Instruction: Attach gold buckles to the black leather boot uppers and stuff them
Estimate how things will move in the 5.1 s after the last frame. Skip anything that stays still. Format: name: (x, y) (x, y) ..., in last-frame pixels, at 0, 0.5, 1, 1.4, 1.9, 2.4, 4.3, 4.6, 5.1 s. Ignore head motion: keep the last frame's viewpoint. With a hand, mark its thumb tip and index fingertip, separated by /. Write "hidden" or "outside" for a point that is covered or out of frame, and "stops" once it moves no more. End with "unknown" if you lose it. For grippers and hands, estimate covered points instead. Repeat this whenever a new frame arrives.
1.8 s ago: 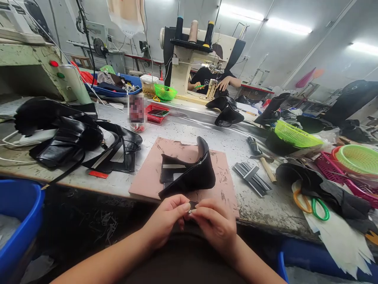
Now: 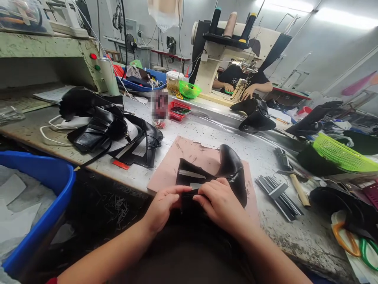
black leather boot upper: (224, 175) (228, 174) (223, 176) (229, 178) (232, 175) (231, 183) (236, 169) stops
black adhesive strip: (189, 193) (195, 198) (199, 203) (209, 201) (217, 200) (229, 198) hidden hidden hidden
black boot lining piece: hidden hidden hidden hidden hidden hidden outside (302, 227) (240, 228)
left hand: (183, 197)/(191, 189) (191, 204)/(193, 196) (192, 214)/(199, 213) (205, 212)/(198, 213) (217, 210)/(209, 208) (229, 213)/(224, 211) unknown
right hand: (195, 194)/(201, 200) (198, 197)/(208, 202) (211, 200)/(213, 206) (221, 200)/(222, 206) (233, 201)/(230, 201) (236, 198)/(233, 184) outside (324, 241)/(317, 247) (273, 227)/(278, 211)

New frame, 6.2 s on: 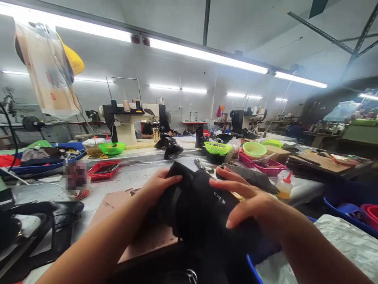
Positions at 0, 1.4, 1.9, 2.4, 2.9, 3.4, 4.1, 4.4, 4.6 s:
black leather boot upper: hidden (158, 213) (143, 219) (126, 226) (123, 238) (129, 224) (152, 220) (162, 217) (163, 218)
black boot lining piece: (204, 209) (206, 209) (172, 210) (156, 200) (138, 234) (145, 201) (157, 181) (168, 178) (168, 178)
left hand: (184, 178)/(185, 177) (164, 215)/(165, 210) unknown
right hand: (233, 215)/(226, 219) (195, 197)/(193, 198) (145, 203)/(143, 201) (146, 202)/(138, 193) (145, 203)/(139, 193) (91, 280)/(90, 279) (164, 217)/(167, 215) (183, 209)/(181, 211) (183, 212)/(182, 210)

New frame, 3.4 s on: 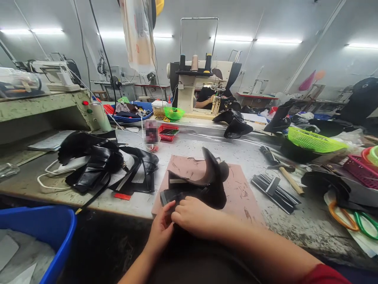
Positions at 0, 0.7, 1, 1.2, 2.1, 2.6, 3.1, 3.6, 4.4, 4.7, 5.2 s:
black leather boot upper: (200, 187) (261, 206) (274, 208) (274, 209) (264, 210) (262, 210) (268, 208) (280, 215) (303, 222) (308, 228) (314, 234)
black boot lining piece: (221, 174) (270, 164) (282, 164) (281, 163) (268, 164) (266, 163) (269, 161) (282, 161) (297, 164) (302, 168) (306, 176)
left hand: (177, 217)/(174, 201) (271, 194)/(272, 202) (273, 190)/(280, 204) (276, 193)/(284, 206) (269, 200)/(264, 197) (271, 195)/(262, 194) (266, 190)/(264, 192) (279, 188)/(274, 193) (299, 193)/(290, 198) (291, 193)/(292, 195) (306, 211)/(301, 207)
right hand: (178, 220)/(180, 220) (286, 216)/(290, 216) (313, 217)/(310, 218) (306, 218)/(307, 216) (280, 201)/(281, 205) (279, 198)/(285, 205) (288, 194)/(281, 190) (305, 207)/(284, 204) (319, 200)/(321, 195) (330, 205)/(352, 208) (336, 227)/(334, 221)

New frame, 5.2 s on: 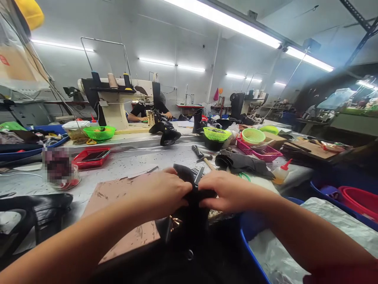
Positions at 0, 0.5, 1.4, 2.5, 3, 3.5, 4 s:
black leather boot upper: (188, 221) (181, 231) (175, 234) (163, 230) (166, 230) (163, 229) (161, 211)
black boot lining piece: (184, 175) (194, 198) (188, 192) (181, 181) (179, 179) (179, 173) (167, 184)
left hand: (187, 203)/(184, 202) (179, 210)/(174, 208) (177, 198)/(180, 200) (177, 191)/(169, 182) (174, 185)/(160, 182) (163, 202)/(155, 186) (129, 249)/(136, 247)
right hand: (200, 207)/(201, 202) (209, 215)/(205, 214) (197, 209)/(191, 207) (185, 196)/(190, 196) (188, 194)/(190, 194) (178, 200)/(180, 202) (166, 223)/(175, 236)

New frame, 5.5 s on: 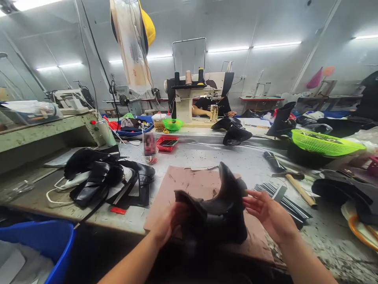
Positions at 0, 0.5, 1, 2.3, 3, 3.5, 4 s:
black leather boot upper: (216, 219) (208, 213) (215, 211) (205, 202) (206, 202) (203, 202) (207, 202)
black boot lining piece: (239, 189) (230, 187) (240, 183) (197, 185) stops
left hand: (183, 206)/(189, 210) (195, 270)/(204, 234) (195, 249)/(204, 221) (180, 199)/(188, 199) (182, 200)/(192, 198) (183, 199)/(189, 195) (185, 204)/(190, 198)

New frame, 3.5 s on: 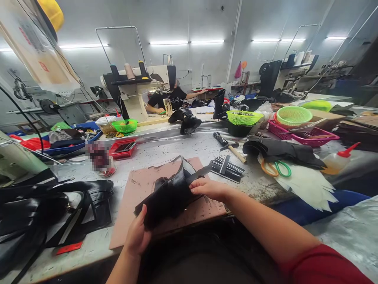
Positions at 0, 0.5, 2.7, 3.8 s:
black leather boot upper: (169, 198) (170, 197) (166, 179) (168, 180)
black boot lining piece: (162, 185) (160, 185) (150, 194) (153, 196)
left hand: (148, 204)/(155, 198) (150, 209)/(156, 200) (183, 188)/(188, 190) (187, 186)/(188, 182)

